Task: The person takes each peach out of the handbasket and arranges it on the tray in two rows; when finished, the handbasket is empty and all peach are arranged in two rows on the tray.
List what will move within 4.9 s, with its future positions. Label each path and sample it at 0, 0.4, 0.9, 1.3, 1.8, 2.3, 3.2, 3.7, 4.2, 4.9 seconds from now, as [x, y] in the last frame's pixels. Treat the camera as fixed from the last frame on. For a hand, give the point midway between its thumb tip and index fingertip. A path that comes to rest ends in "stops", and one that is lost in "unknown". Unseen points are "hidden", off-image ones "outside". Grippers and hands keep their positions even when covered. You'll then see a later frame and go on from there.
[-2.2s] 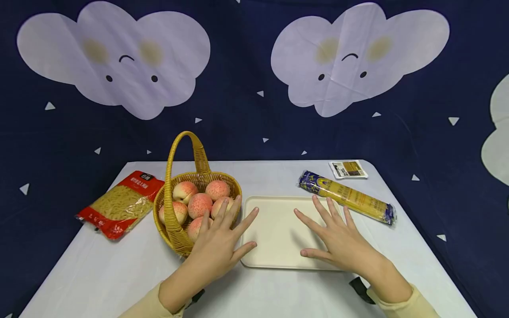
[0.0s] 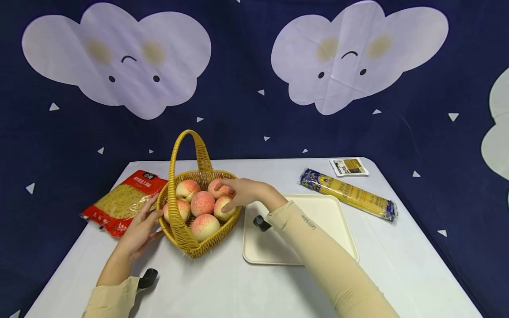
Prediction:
pink and yellow peach: [225, 208] [225, 208] [224, 209] [224, 208] [224, 207] [224, 205] [238, 188] [251, 187] [261, 196] [262, 202]
right hand: [218, 201] [218, 205] [217, 207] [218, 209] [217, 209] [216, 205] [232, 188] [248, 187] [259, 194] [260, 201]

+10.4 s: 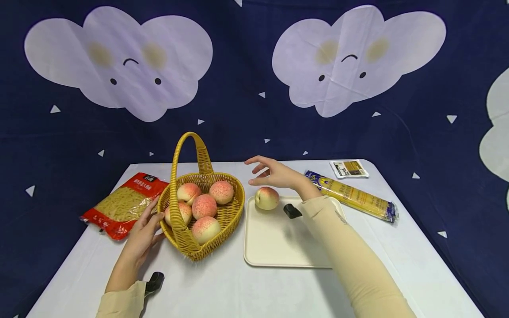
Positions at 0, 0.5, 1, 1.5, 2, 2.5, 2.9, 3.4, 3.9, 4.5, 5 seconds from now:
pink and yellow peach: [222, 192] [222, 192] [222, 192] [221, 192] [221, 194] [222, 194] [223, 194] [223, 195] [224, 195] [222, 187] [228, 179]
right hand: [248, 173] [223, 176] [213, 185] [214, 191] [217, 194] [221, 195] [223, 190] [223, 194] [221, 197] [220, 190] [227, 179]

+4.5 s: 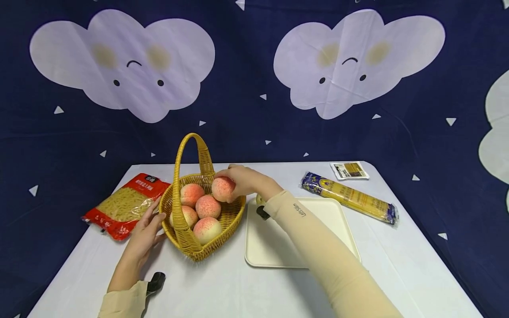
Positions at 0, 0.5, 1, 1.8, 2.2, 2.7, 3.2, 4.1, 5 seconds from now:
pink and yellow peach: [224, 188] [229, 180] [251, 178] [290, 186] [299, 194] [300, 199] stops
right hand: [222, 191] [228, 180] [252, 178] [290, 186] [298, 194] [299, 199] stops

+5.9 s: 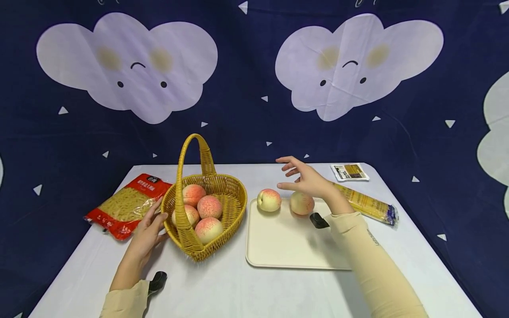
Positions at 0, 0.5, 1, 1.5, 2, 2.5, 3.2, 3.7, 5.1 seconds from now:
pink and yellow peach: [209, 208] [209, 208] [209, 208] [209, 208] [209, 207] [210, 207] [214, 203] [219, 195] [293, 184]
right hand: [278, 174] [248, 177] [223, 188] [210, 196] [205, 203] [206, 208] [210, 202] [215, 195] [292, 182]

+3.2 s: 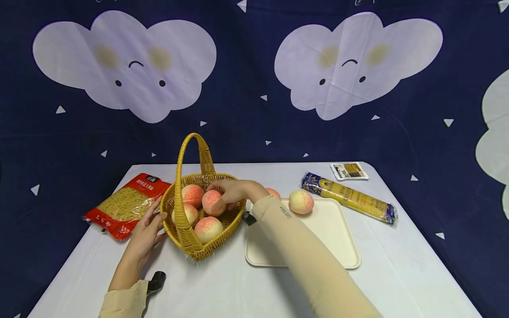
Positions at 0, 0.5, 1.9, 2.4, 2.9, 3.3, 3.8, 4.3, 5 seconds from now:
pink and yellow peach: [213, 202] [218, 194] [293, 183] [317, 188] [333, 196] [334, 201] [335, 207] stops
right hand: [210, 202] [214, 194] [292, 181] [316, 187] [331, 193] [332, 198] [332, 204] [329, 204] [328, 203]

